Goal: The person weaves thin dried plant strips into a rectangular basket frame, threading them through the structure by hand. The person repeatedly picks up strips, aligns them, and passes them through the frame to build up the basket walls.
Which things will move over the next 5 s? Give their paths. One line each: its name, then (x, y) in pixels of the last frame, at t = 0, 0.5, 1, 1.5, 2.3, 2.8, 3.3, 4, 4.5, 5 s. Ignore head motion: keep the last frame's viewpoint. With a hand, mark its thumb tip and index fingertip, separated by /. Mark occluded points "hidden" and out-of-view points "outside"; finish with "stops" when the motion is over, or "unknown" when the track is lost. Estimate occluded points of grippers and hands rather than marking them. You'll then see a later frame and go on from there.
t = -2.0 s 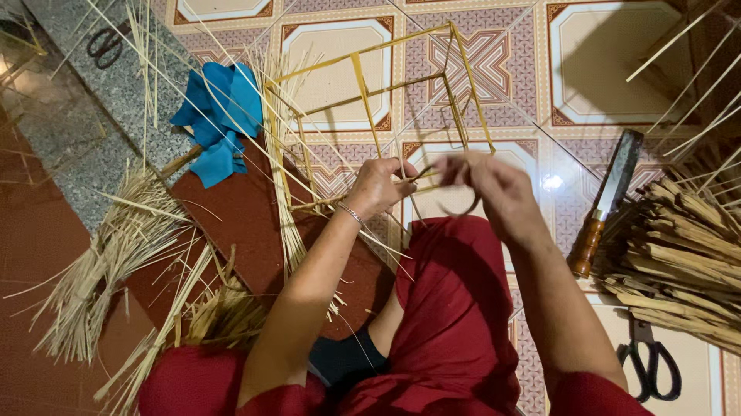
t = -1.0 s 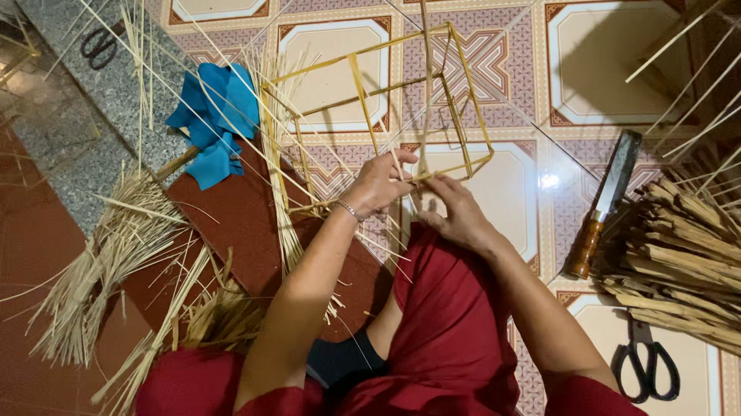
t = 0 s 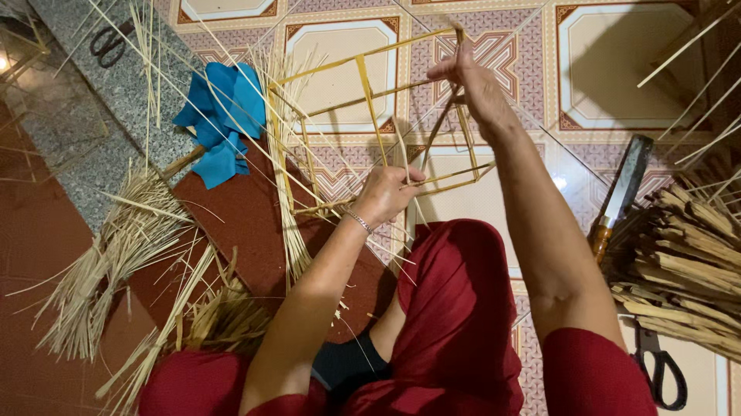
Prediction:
flat brown plant strip: (453, 95) (430, 107) (449, 197) (446, 203) (453, 206) (451, 204) (451, 205) (453, 206) (466, 211) (473, 231)
thin pale plant strip: hidden hidden hidden hidden hidden (293, 208) (266, 260) outside (119, 156) (369, 90)
left hand: (422, 188)/(424, 178) (418, 193)/(421, 185) (415, 189)/(412, 155) (277, 238)/(278, 234) (294, 242)/(296, 246) (291, 251)/(293, 254) (223, 360)/(223, 368) outside (277, 187)/(277, 182) (420, 144)/(414, 150)
right hand: (460, 48)/(434, 77) (421, 210)/(422, 168) (448, 206)/(456, 206) (450, 216)/(456, 215) (455, 216)/(461, 213) (454, 216)/(462, 213) (454, 218)/(461, 214) (456, 215)/(461, 213) (465, 224)/(474, 225) (473, 237)/(474, 240)

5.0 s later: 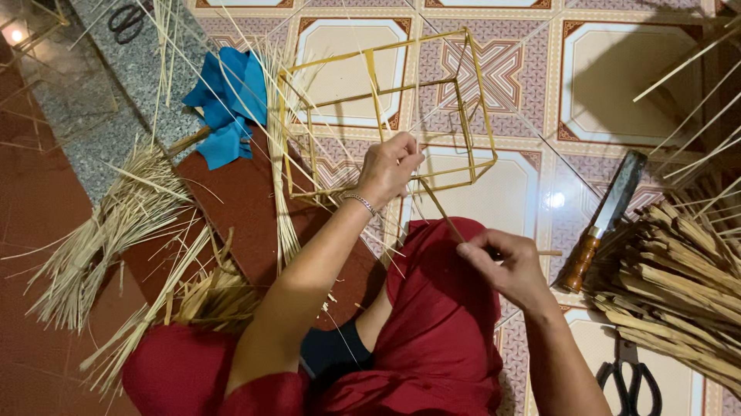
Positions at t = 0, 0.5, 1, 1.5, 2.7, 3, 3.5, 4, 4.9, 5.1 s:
flat brown plant strip: (465, 243) (477, 163) (451, 77) (435, 99) (458, 95) (429, 174) (433, 205) (476, 151) (446, 122) (432, 139)
thin pale plant strip: (376, 98) (400, 81) (406, 83) (389, 70) (380, 66) (359, 66) (387, 88) (416, 90) (390, 97) (389, 96)
left hand: (421, 154)/(415, 159) (419, 170)/(417, 160) (422, 173)/(428, 164) (425, 174)/(426, 165) (427, 169)/(423, 167) (423, 161)/(427, 161) (416, 177)/(430, 158) (427, 184)/(427, 157) (420, 190)/(432, 183) (422, 186)/(428, 179)
right hand: (465, 248)/(466, 251) (497, 164)/(478, 169) (462, 76)/(444, 98) (424, 196)/(426, 190) (421, 195)/(430, 194) (427, 201)/(431, 200) (432, 218)/(431, 219) (520, 136)/(495, 146) (453, 180)/(452, 178) (434, 202)/(437, 186)

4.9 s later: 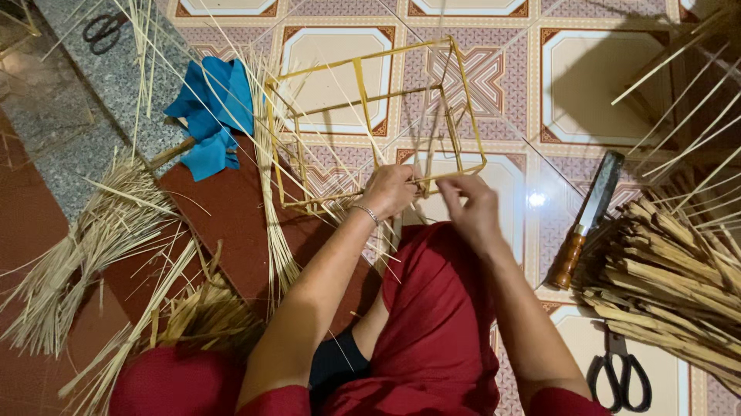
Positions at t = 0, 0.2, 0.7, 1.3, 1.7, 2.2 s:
flat brown plant strip: (434, 127) (422, 144) (464, 114) (446, 173) (435, 197) (445, 109)
thin pale plant strip: (380, 104) (379, 103) (398, 85) (413, 107) (390, 92) (410, 100)
left hand: (411, 194)/(422, 187) (413, 190)/(419, 183) (422, 184)/(417, 161) (420, 184)/(424, 180) (419, 186)/(418, 160) (428, 188)/(427, 170)
right hand: (444, 183)/(442, 181) (426, 206)/(428, 190) (498, 121)/(471, 130) (465, 150)/(453, 167) (437, 206)/(441, 205) (468, 96)/(448, 106)

